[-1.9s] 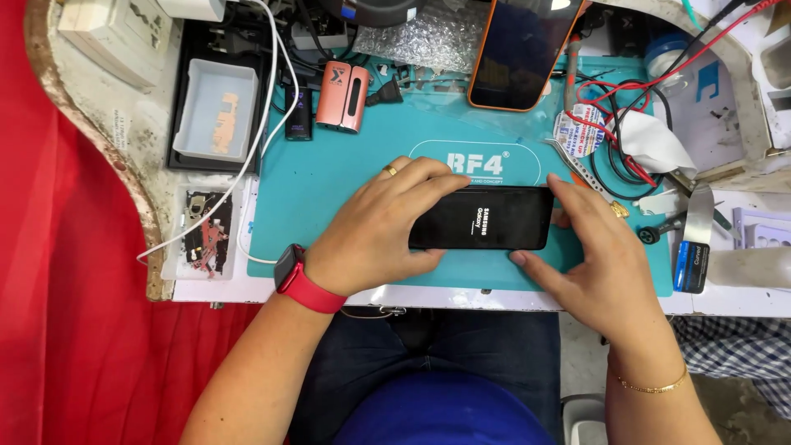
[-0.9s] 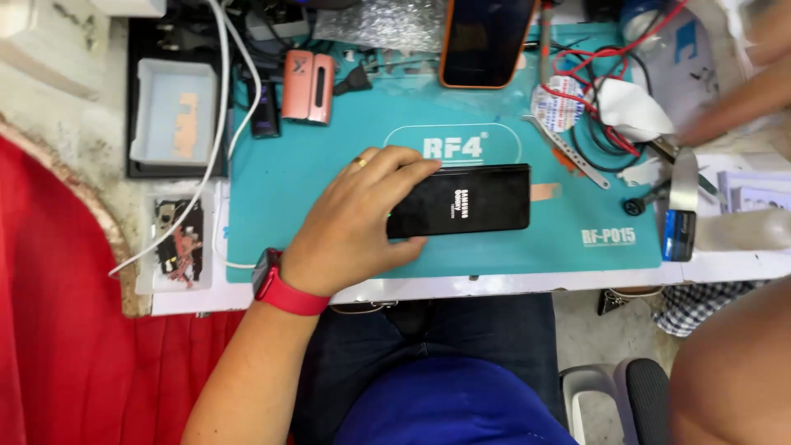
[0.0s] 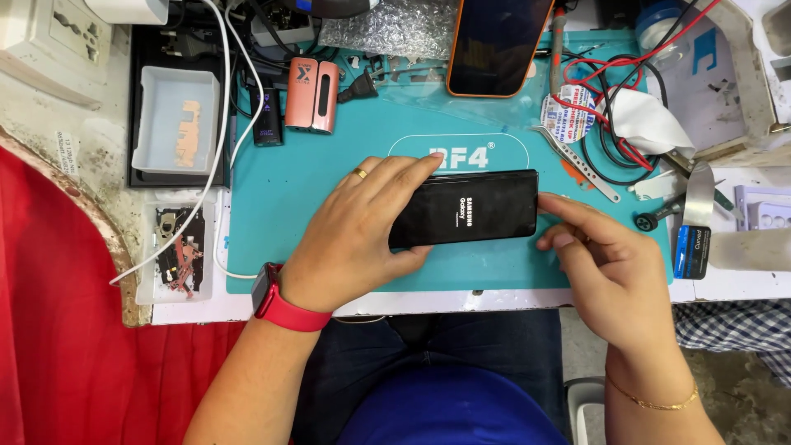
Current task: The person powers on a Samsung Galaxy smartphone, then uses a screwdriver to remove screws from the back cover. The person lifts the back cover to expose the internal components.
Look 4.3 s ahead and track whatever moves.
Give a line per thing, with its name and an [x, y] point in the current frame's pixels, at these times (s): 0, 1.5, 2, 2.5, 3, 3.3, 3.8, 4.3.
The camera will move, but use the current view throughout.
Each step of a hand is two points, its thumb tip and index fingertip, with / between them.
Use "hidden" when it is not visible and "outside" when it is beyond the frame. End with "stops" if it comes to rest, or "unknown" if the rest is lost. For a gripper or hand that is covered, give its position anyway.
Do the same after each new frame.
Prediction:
black Samsung Galaxy smartphone: [461, 208] [460, 207] [456, 204] [458, 206] [455, 136] [426, 100] [462, 125] [475, 133]
left hand: [426, 247]/[440, 158] [426, 239]/[440, 175] [428, 247]/[434, 161] [458, 251]/[466, 154] [460, 178]/[443, 94] [469, 135]/[391, 64] [412, 83]/[434, 41] [433, 102]/[437, 104]
right hand: [562, 237]/[542, 203] [564, 239]/[547, 202] [561, 216]/[559, 185] [531, 197]/[527, 139] [561, 20]/[520, 32] [483, 109]/[465, 107] [489, 124]/[493, 127] [501, 135]/[484, 120]

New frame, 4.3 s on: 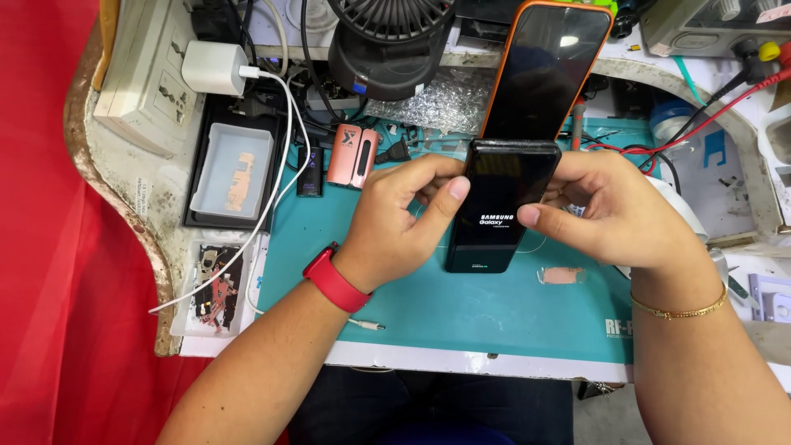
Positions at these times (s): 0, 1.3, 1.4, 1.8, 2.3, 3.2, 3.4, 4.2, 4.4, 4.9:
black Samsung Galaxy smartphone: [499, 210] [504, 227] [504, 227] [503, 227] [497, 228] [501, 208] stops
left hand: [464, 184]/[467, 182] [481, 209]/[467, 205] [480, 210]/[467, 205] [480, 210]/[468, 201] [471, 195]/[481, 172] [454, 215]/[482, 117] [451, 212]/[479, 119] [454, 213]/[478, 122] [453, 217]/[478, 122] [459, 208]/[478, 122]
right hand: [522, 212]/[508, 196] [523, 210]/[530, 204] [525, 209]/[531, 204] [524, 204]/[530, 204] [512, 209]/[518, 209] [524, 163]/[506, 158] [522, 164]/[509, 168] stops

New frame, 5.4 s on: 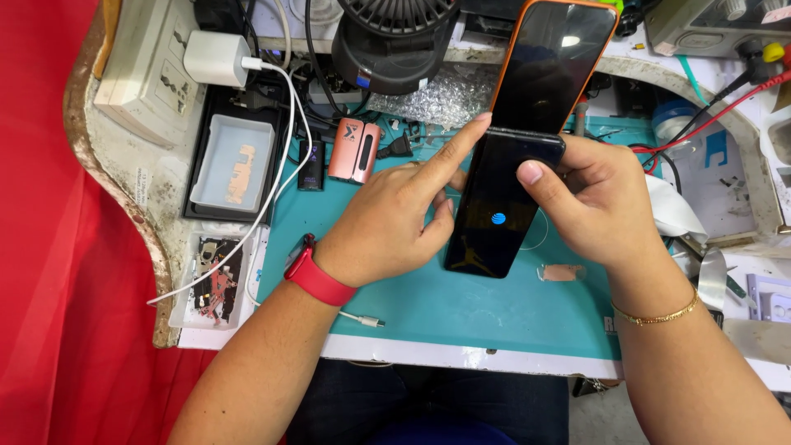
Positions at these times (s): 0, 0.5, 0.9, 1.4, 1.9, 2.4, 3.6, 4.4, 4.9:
black Samsung Galaxy smartphone: [502, 206] [513, 192] [510, 195] [510, 197] [510, 197] [486, 193] [469, 270] [438, 173] [448, 175]
left hand: [439, 207]/[482, 120] [471, 202]/[465, 190] [473, 192]/[459, 197] [468, 191]/[456, 204] [456, 200]/[462, 194] [503, 239]/[460, 117] [480, 313]/[503, 239] [465, 188]/[415, 119] [463, 188]/[424, 132]
right hand: [526, 166]/[531, 185] [539, 153]/[573, 190] [537, 158]/[561, 189] [536, 160]/[561, 191] [539, 153]/[558, 181] [527, 160]/[516, 171] [631, 106]/[591, 138] [533, 183]/[515, 150] [516, 204]/[502, 159]

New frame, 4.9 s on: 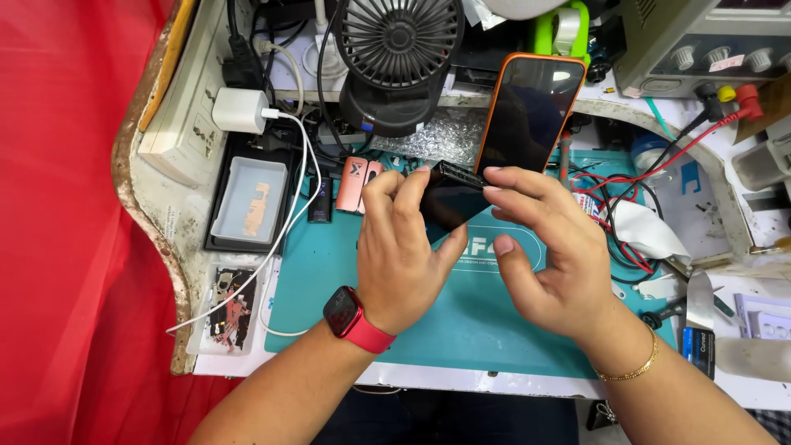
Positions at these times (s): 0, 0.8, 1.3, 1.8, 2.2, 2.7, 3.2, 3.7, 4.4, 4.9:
black Samsung Galaxy smartphone: [444, 206] [452, 212] [469, 268] [468, 227] [459, 216] [465, 209] [451, 194] [448, 195] [466, 231] [467, 275]
left hand: [458, 217]/[421, 169] [455, 212]/[433, 203] [495, 270]/[447, 250] [495, 260]/[445, 175] [487, 239]/[439, 167] [468, 243]/[444, 166] [431, 226]/[442, 151] [419, 218]/[442, 151] [451, 265]/[470, 206] [446, 309]/[493, 235]
right hand: [503, 231]/[489, 192] [509, 269]/[493, 233] [585, 271]/[539, 241] [547, 247]/[526, 220] [513, 230]/[511, 203] [532, 188]/[526, 174] [520, 195]/[504, 175] [514, 200]/[499, 171] [531, 180]/[529, 203] [552, 161]/[541, 182]

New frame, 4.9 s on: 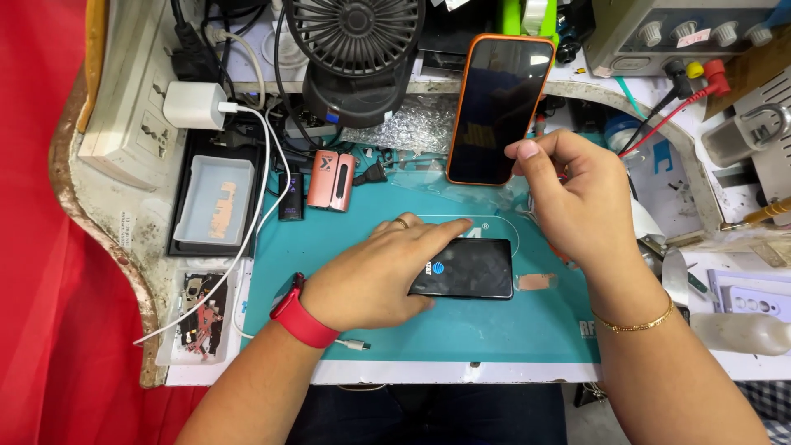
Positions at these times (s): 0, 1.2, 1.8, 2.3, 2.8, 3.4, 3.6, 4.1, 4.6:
left hand: [425, 303]/[469, 224] [435, 305]/[432, 247] [433, 304]/[426, 246] [434, 301]/[426, 246] [448, 291]/[447, 234] [439, 291]/[441, 242] [434, 301]/[442, 248] [437, 305]/[449, 248] [439, 309]/[452, 243]
right hand: [525, 145]/[515, 168] [490, 208]/[488, 212] [487, 210]/[485, 212] [489, 209]/[485, 211] [495, 202]/[497, 220] [523, 185]/[524, 199] [581, 264]/[575, 250] [647, 411]/[648, 377] outside/[638, 435]

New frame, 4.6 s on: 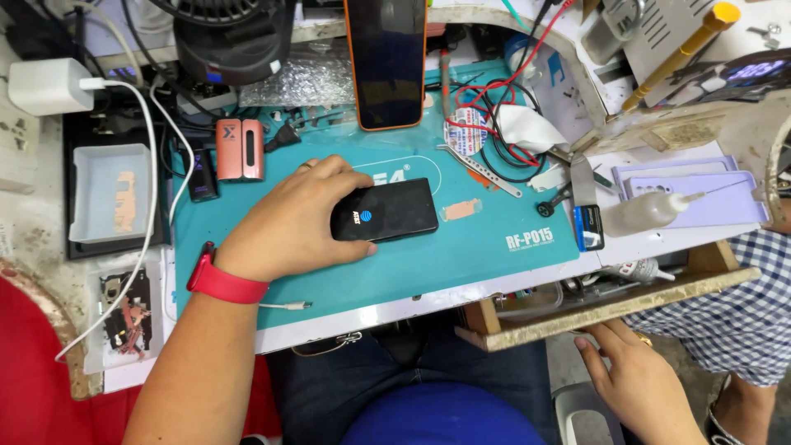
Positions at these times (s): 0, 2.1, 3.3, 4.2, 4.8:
black Samsung Galaxy smartphone: [370, 214] [371, 219] [348, 179] [367, 215] [368, 215]
wooden desk drawer: [608, 300] [592, 316] stops
gray electric screwdriver with long thin shaft: hidden hidden [477, 229] [529, 257] [485, 368]
left hand: [371, 253]/[373, 188] [377, 253]/[379, 180] [348, 205]/[357, 143] [378, 248]/[373, 190] [385, 254]/[375, 189]

